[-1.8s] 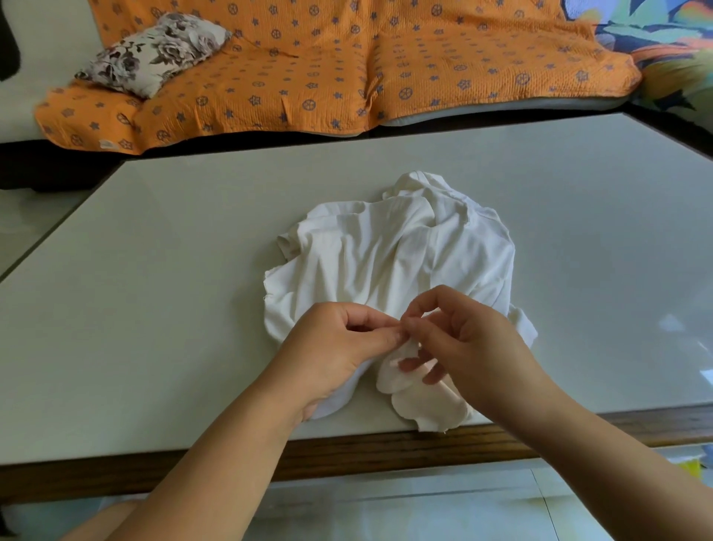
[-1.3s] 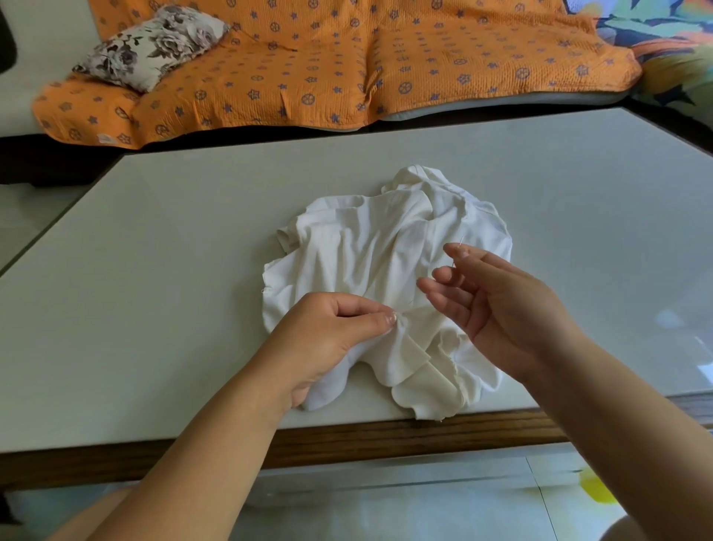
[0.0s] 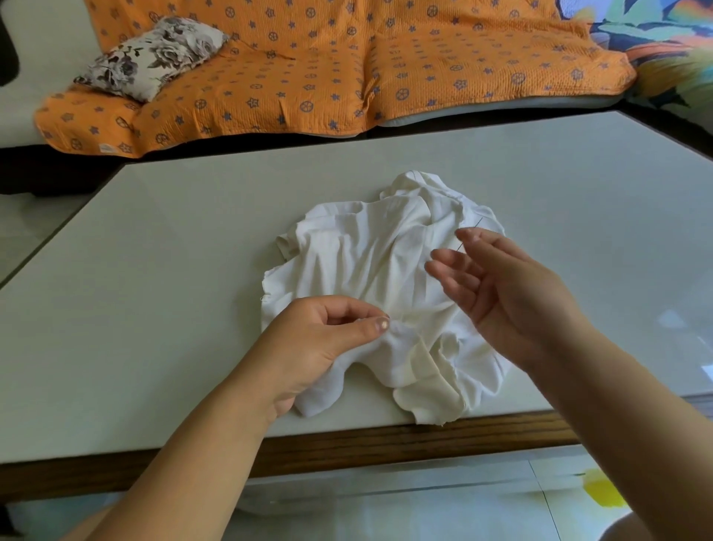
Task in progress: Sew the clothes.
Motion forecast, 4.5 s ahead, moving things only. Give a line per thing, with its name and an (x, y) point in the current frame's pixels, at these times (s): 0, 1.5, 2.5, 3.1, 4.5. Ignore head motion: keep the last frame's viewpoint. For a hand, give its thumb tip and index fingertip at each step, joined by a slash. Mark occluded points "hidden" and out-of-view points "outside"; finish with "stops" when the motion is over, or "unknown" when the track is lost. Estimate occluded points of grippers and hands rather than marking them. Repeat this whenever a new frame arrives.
sewing needle with thread: (474, 228) (388, 315) (378, 328) hidden (440, 235)
left hand: (387, 324)/(389, 320) (372, 319)/(376, 321) (376, 321)/(380, 326) (381, 324)/(389, 329) (384, 331)/(392, 330)
right hand: (466, 237)/(458, 237) (398, 313)/(394, 324) (403, 341)/(379, 339) (390, 327)/(385, 342) (437, 246)/(435, 251)

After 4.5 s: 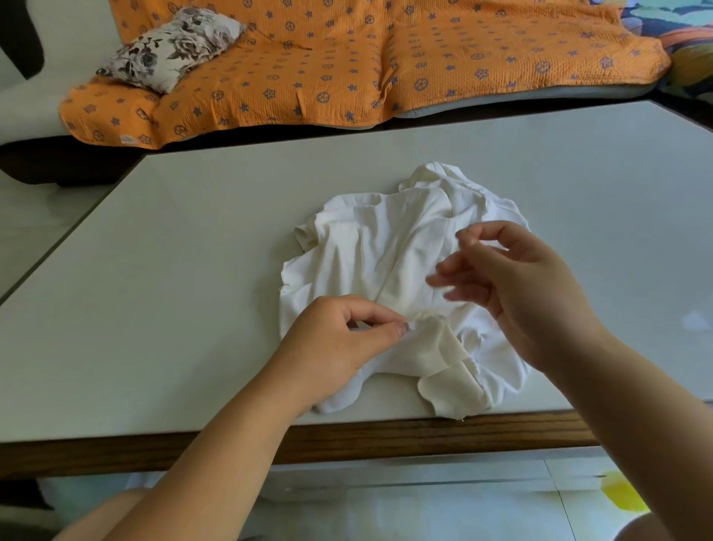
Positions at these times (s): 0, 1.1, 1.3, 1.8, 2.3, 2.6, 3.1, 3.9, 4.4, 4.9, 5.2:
sewing needle with thread: (465, 226) (403, 332) (403, 334) (398, 336) (404, 306) (441, 272) (496, 221) (380, 320) stops
left hand: (405, 323)/(413, 323) (388, 326)/(397, 325) (390, 326)/(401, 325) (401, 334)/(404, 332) (407, 330)/(410, 328) (405, 327)/(406, 323) (392, 322)/(398, 318) (369, 318)/(382, 318) (374, 318)/(380, 319) (373, 315)/(380, 316) (381, 316)/(383, 317)
right hand: (462, 238)/(460, 243) (429, 337)/(410, 340) (427, 339)/(410, 342) (415, 341)/(404, 344) (415, 319)/(404, 322) (451, 263)/(445, 275) (486, 238)/(482, 232) (394, 328)/(381, 338) (404, 334)/(385, 337) (407, 335)/(385, 334) (402, 329)/(389, 334)

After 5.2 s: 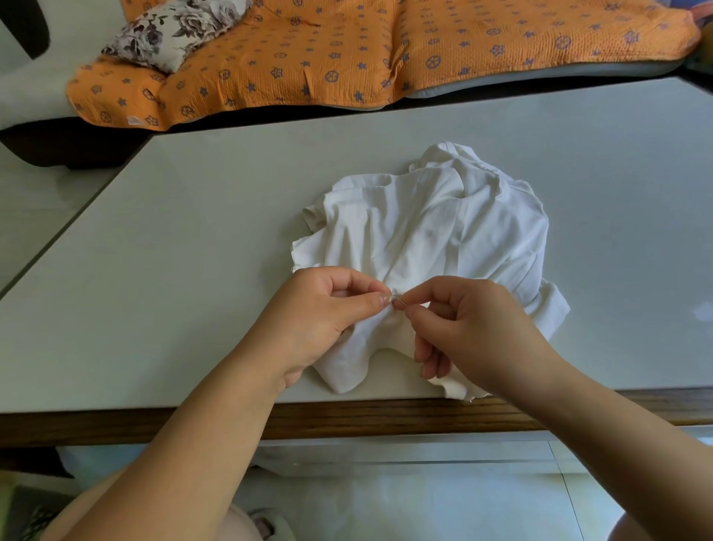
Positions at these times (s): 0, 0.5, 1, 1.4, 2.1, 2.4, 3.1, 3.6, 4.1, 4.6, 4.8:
sewing needle with thread: (393, 297) (398, 280) (427, 268) (422, 273) (412, 282) (406, 303) (410, 307) (409, 292) (408, 290) (479, 223) (501, 205)
left hand: (391, 296)/(393, 297) (403, 296)/(414, 289) (411, 304)/(419, 300) (414, 306)/(420, 302) (393, 304)/(400, 301) (390, 301)/(397, 298) (391, 301)/(398, 299) (406, 302)/(410, 301) (416, 307)/(416, 309) (407, 301)/(411, 299) (400, 300)/(404, 295)
right hand: (411, 309)/(399, 314) (408, 291)/(412, 296) (434, 255)/(430, 266) (463, 226)/(466, 221) (433, 297)/(414, 297) (430, 309)/(412, 311) (429, 318)/(415, 318) (416, 301)/(415, 306) (414, 298)/(406, 303) (466, 236)/(460, 234) (484, 227)/(482, 218)

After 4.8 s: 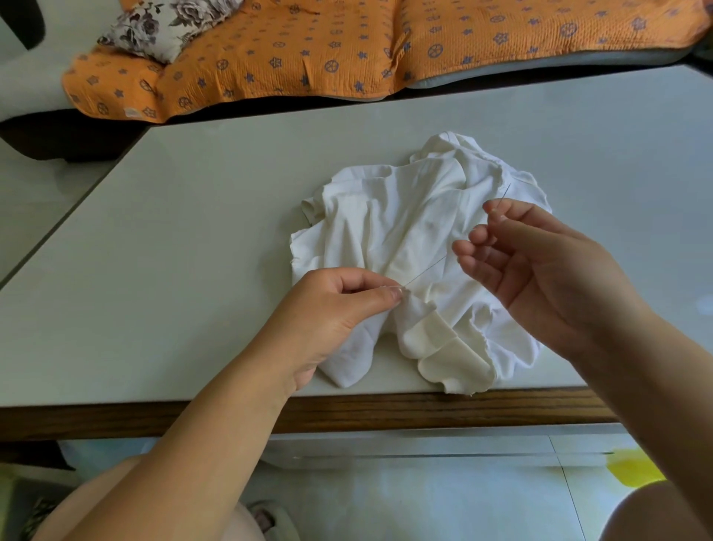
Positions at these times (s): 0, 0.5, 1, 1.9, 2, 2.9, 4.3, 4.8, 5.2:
sewing needle with thread: (505, 195) (445, 244) (385, 292) (389, 291) (393, 291) (412, 267) (410, 282) (397, 304) (396, 305)
left hand: (400, 293)/(404, 287) (392, 288)/(401, 288) (376, 284)/(393, 286) (383, 290)/(401, 272) (384, 290)/(402, 266) (399, 296)/(410, 291) (391, 299)/(403, 296) (385, 302)/(392, 300) (384, 301)/(391, 300)
right hand: (487, 218)/(485, 209) (413, 286)/(410, 297) (405, 307)/(386, 305) (404, 303)/(392, 303) (404, 302)/(393, 303) (407, 277)/(402, 285) (415, 295)/(410, 302) (422, 311)/(402, 316) (417, 315)/(398, 319)

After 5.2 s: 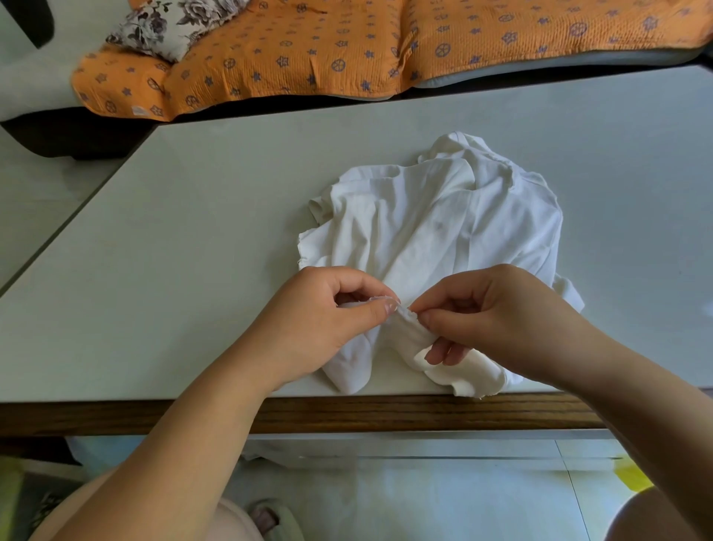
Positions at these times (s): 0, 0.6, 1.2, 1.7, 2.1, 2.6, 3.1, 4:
sewing needle with thread: (405, 307) (396, 301) (386, 296) (417, 266) (443, 241) (478, 207) (452, 236) (403, 294)
left hand: (393, 302)/(400, 301) (400, 303)/(402, 304) (400, 308)/(395, 305) (406, 313)/(401, 308) (404, 298)/(410, 297) (397, 296)/(404, 293) (399, 294)/(407, 295) (386, 286)/(396, 285)
right hand: (427, 317)/(408, 321) (419, 310)/(407, 314) (415, 302)/(400, 293) (404, 300)/(398, 308) (429, 252)/(426, 268) (465, 228)/(464, 228) (421, 274)/(418, 291) (418, 303)/(406, 308)

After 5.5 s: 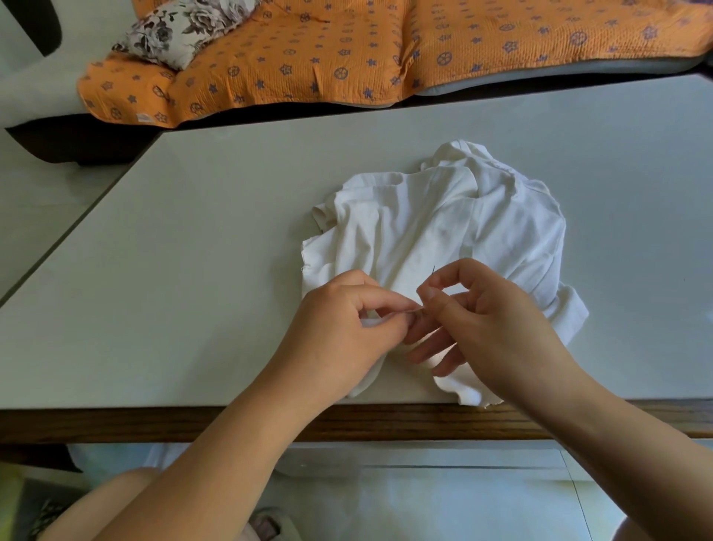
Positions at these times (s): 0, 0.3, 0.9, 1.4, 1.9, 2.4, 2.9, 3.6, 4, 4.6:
sewing needle with thread: (432, 273) (448, 254) (478, 218) (406, 298) (402, 301) (406, 292) (398, 303) (399, 304) (403, 299) hidden
left hand: (409, 309)/(427, 304) (414, 308)/(423, 303) (417, 310)/(419, 310) (398, 304)/(403, 303) (398, 305)/(406, 301) (387, 301)/(394, 296) (385, 300)/(390, 295) (391, 311)/(396, 307) (401, 310)/(405, 309) (406, 310)/(411, 308)
right hand: (421, 285)/(419, 295) (451, 241)/(447, 254) (464, 236)/(455, 240) (429, 303)/(414, 310) (416, 302)/(409, 311) (422, 302)/(415, 311) (421, 312)/(399, 310) (413, 311)/(399, 317) (418, 310)/(408, 306) (442, 260)/(435, 270)

